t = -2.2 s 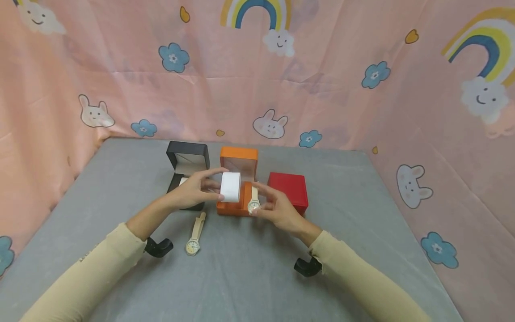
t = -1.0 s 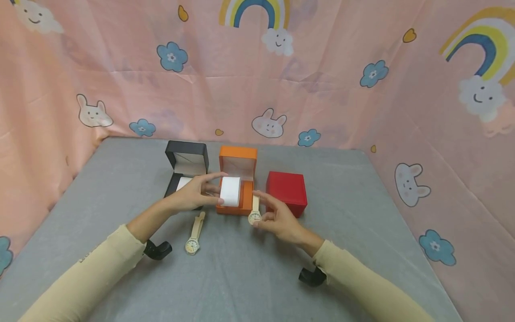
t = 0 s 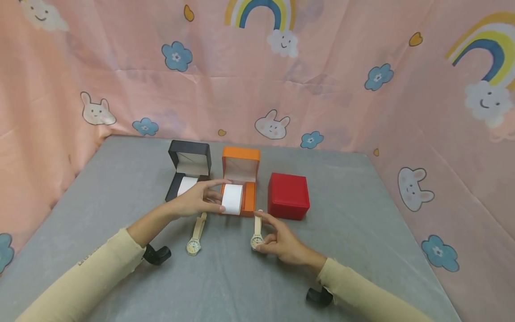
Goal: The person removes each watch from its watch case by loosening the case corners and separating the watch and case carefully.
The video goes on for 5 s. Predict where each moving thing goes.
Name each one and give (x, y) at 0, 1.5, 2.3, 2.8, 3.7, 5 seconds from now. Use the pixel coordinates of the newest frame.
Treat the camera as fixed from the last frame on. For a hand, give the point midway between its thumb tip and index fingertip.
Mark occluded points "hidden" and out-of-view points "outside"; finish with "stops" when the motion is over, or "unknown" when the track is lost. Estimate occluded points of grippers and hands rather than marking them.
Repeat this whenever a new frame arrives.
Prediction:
right hand: (261, 229) (259, 239) (265, 239) (268, 234) (269, 225) (267, 227)

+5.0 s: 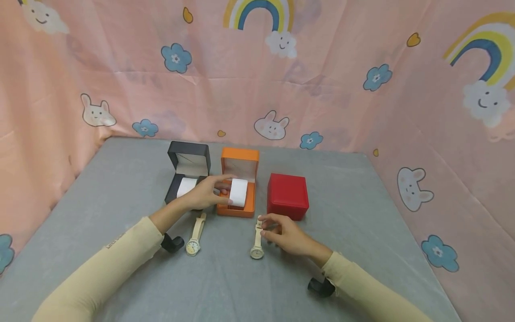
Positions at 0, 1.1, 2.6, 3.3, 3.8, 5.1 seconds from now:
left hand: (242, 189) (241, 194) (273, 185) (286, 188) (289, 190) (290, 193)
right hand: (267, 227) (272, 212) (318, 188) (308, 195) stops

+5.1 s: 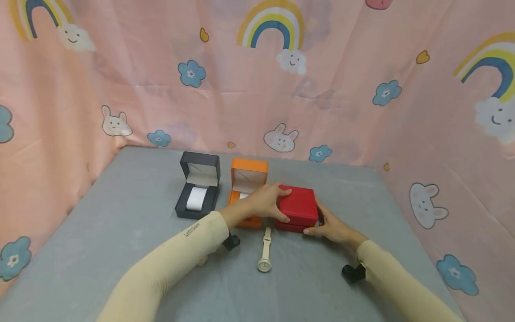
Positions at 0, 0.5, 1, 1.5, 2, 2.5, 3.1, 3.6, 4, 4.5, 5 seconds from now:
left hand: (298, 205) (299, 204) (299, 203) (299, 203) (299, 201) (299, 198) (301, 191) (302, 180) (302, 175) stops

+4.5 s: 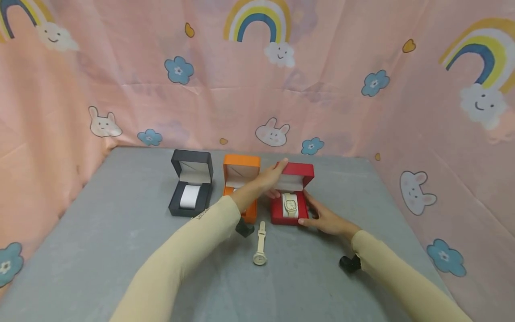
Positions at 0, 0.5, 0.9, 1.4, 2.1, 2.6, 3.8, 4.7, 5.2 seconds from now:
left hand: (291, 163) (292, 166) (291, 170) (290, 169) (282, 184) (286, 194) (293, 203) stops

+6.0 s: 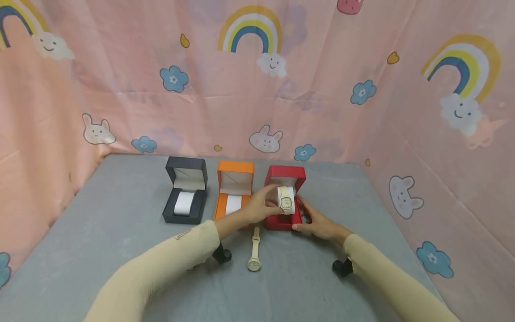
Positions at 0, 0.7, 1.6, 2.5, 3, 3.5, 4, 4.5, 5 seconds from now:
white watch cushion: (286, 199) (280, 203) (267, 205) (261, 205) (259, 202) (261, 205) stops
cream square-faced watch: (286, 202) (279, 203) (267, 203) (261, 204) (258, 201) (261, 203) (264, 205) stops
left hand: (289, 198) (282, 199) (268, 202) (262, 201) stops
right hand: (300, 208) (301, 208) (300, 210) (287, 203) (270, 203) (265, 204) stops

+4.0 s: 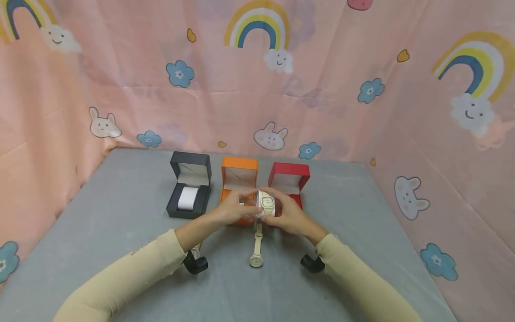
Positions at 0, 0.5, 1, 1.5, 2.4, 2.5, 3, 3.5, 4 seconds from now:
right hand: (267, 203) (268, 204) (268, 204) (267, 201) (269, 203) (269, 202) (271, 199) (274, 196) (278, 195)

